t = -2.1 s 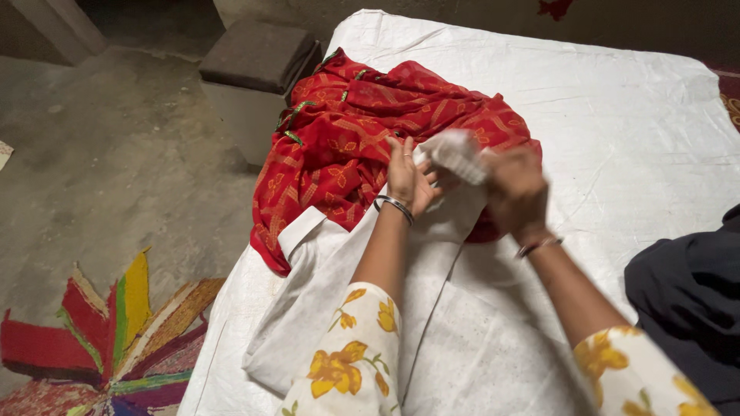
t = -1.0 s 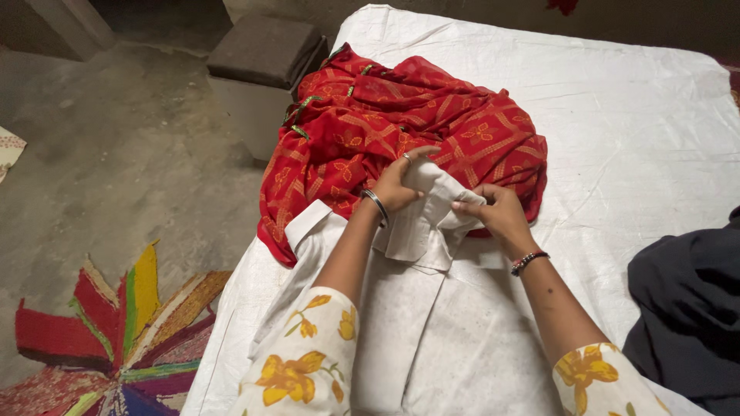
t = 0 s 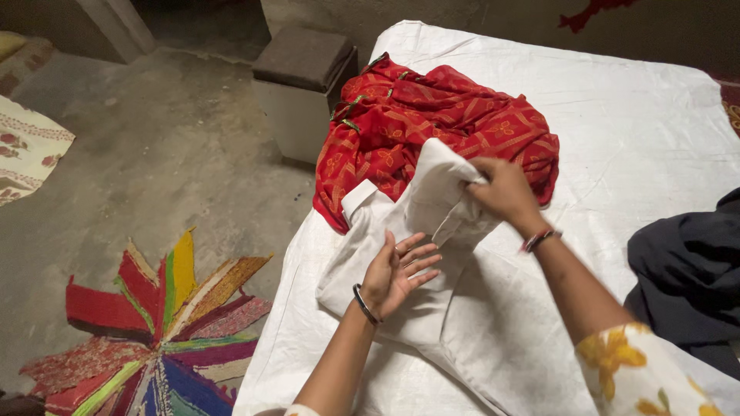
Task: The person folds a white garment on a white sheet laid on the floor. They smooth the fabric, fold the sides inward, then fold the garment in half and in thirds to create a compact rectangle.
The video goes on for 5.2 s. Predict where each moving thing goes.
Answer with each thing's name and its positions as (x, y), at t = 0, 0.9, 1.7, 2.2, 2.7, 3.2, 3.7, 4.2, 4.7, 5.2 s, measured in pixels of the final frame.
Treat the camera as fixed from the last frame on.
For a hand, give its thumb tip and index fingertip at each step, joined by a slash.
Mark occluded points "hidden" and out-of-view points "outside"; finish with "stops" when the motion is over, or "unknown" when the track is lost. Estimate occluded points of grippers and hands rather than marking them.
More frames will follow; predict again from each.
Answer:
white garment: (486, 306) (499, 316) (507, 315) (507, 336) (508, 338) (495, 342) (485, 337) (492, 338) (493, 341) (491, 336)
left hand: (385, 233)/(421, 237) (378, 261)/(375, 231) (388, 234)/(370, 223) (370, 253)/(340, 250) (327, 265)/(293, 266) (320, 239)/(297, 231) (363, 236)/(351, 210) (390, 274)/(379, 243) (397, 267)/(380, 239) (390, 268)/(382, 240)
right hand: (467, 189)/(461, 172) (395, 329)/(387, 301) (441, 279)/(455, 276) (454, 325)/(476, 305) (448, 332)/(459, 312) (377, 312)/(384, 280) (374, 312)/(378, 280) (379, 312)/(385, 280) (382, 316)/(387, 285) (398, 276)/(407, 252)

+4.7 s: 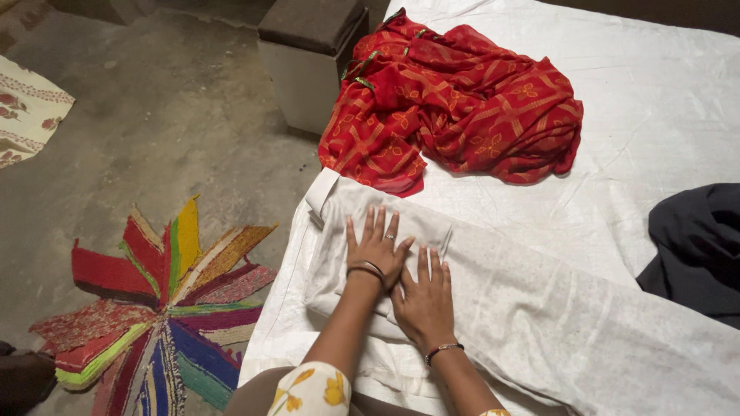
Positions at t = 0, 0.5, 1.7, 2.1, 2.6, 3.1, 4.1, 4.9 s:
white garment: (509, 312) (506, 307) (513, 304) (518, 314) (516, 318) (517, 313) (495, 304) (498, 304)
left hand: (412, 239)/(395, 210) (406, 239)/(397, 211) (419, 248)/(410, 219) (422, 254)/(408, 223) (483, 303)/(468, 265) (542, 305)/(533, 264) (577, 320)/(559, 278) (582, 321)/(557, 278)
right hand: (397, 286)/(402, 256) (413, 247)/(422, 223) (428, 250)/(446, 225) (551, 288)/(572, 270) (549, 324)/(572, 299) (606, 320)/(626, 296) (731, 351)/outside outside

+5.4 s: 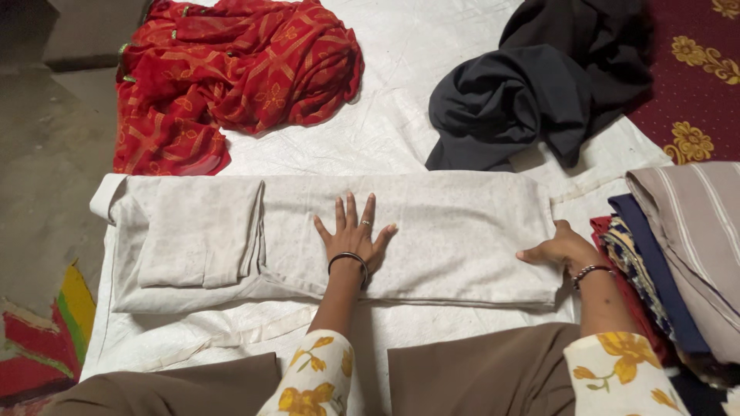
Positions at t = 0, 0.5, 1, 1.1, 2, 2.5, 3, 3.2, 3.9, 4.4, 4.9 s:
white garment: (333, 240) (325, 239) (325, 242) (325, 245) (348, 248) (357, 256) (355, 260) (359, 261) (346, 260) (325, 270) (314, 280)
left hand: (395, 228)/(372, 197) (414, 258)/(388, 219) (414, 266)/(391, 224) (412, 265)/(389, 225) (346, 240)/(333, 210) (255, 249)/(239, 218) (180, 262)/(110, 269) (181, 264)/(128, 271) (162, 264)/(148, 277) (158, 267)/(120, 250) (213, 237)/(200, 221)
right hand: (523, 253)/(558, 226) (531, 284)/(561, 249) (510, 254)/(523, 215) (452, 255)/(465, 217) (393, 249)/(404, 223) (395, 254)/(405, 227) (401, 259)/(410, 230) (403, 259)/(411, 231) (326, 243)/(343, 217) (244, 249)/(257, 232) (297, 220)/(281, 213)

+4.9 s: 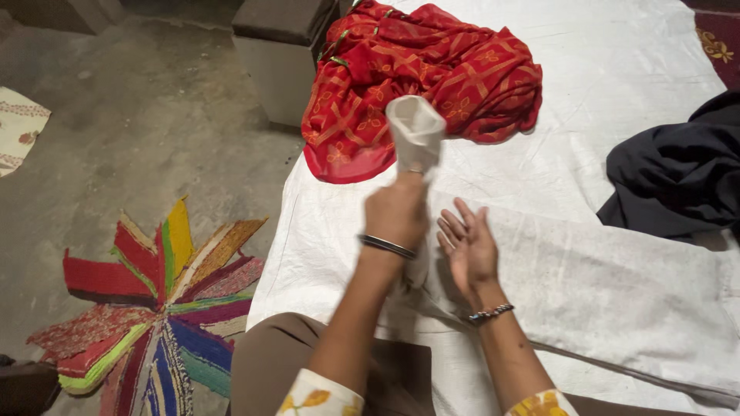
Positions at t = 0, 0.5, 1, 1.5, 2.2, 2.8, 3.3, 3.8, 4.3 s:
white garment: (515, 266) (569, 282) (567, 282) (529, 265) stops
left hand: (424, 202)/(418, 185) (449, 220)/(439, 210) (431, 239)/(414, 251) (381, 212)/(369, 223) (384, 192)/(369, 196) (444, 261)/(420, 223) (451, 274)/(422, 230) (476, 268)/(449, 216) (472, 276)/(450, 226)
right hand: (487, 210)/(455, 201) (519, 238)/(507, 229) (497, 262)/(492, 250) (466, 241)/(456, 237) (458, 248)/(460, 243) (468, 237)/(468, 233) (470, 260)/(484, 244) (508, 220)/(503, 229) (493, 226)/(503, 228)

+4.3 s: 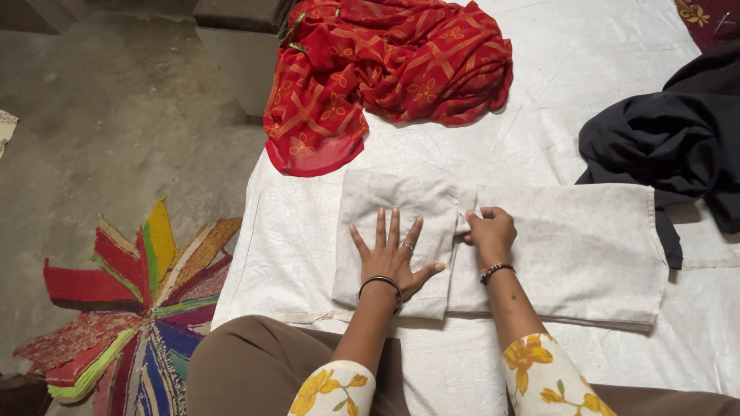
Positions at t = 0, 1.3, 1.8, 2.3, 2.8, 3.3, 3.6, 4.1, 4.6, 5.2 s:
left hand: (444, 267)/(421, 215) (427, 210)/(404, 179) (456, 234)/(443, 200) (456, 232)/(441, 201) (455, 232)/(439, 200) (458, 235)/(437, 197) stops
right hand: (470, 212)/(480, 213) (450, 215)/(477, 186) (530, 212)/(556, 194) (494, 203)/(505, 180) (582, 202)/(613, 178) (515, 248)/(545, 227) (579, 249)/(616, 235) (554, 222)/(585, 201) (562, 208)/(582, 183) (505, 192)/(503, 170)

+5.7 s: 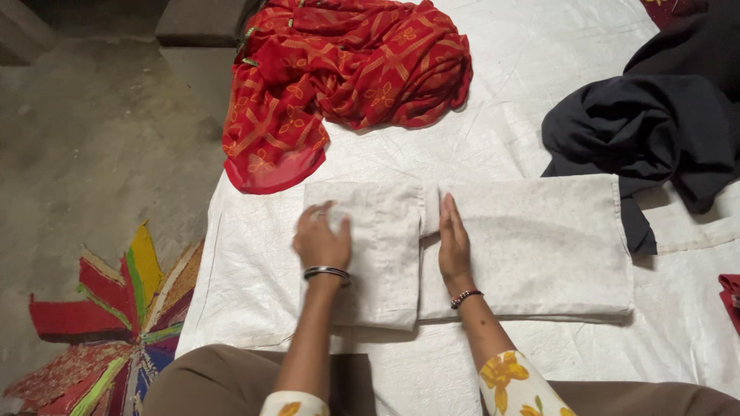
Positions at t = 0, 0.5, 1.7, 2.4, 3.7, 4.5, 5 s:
white garment: (466, 248) (455, 258) (447, 241) (433, 250) (441, 249) (434, 244) (441, 236)
left hand: (352, 220)/(335, 205) (319, 241)/(313, 245) (450, 207)/(431, 199) (402, 332)/(392, 271) (366, 288)/(398, 260) (376, 266)/(342, 257) (357, 246)/(356, 241)
right hand: (445, 214)/(448, 194) (385, 239)/(404, 213) (415, 241)/(410, 226) (415, 256)/(411, 237) (495, 250)/(499, 245) (513, 248)/(535, 234) (501, 272)/(527, 251)

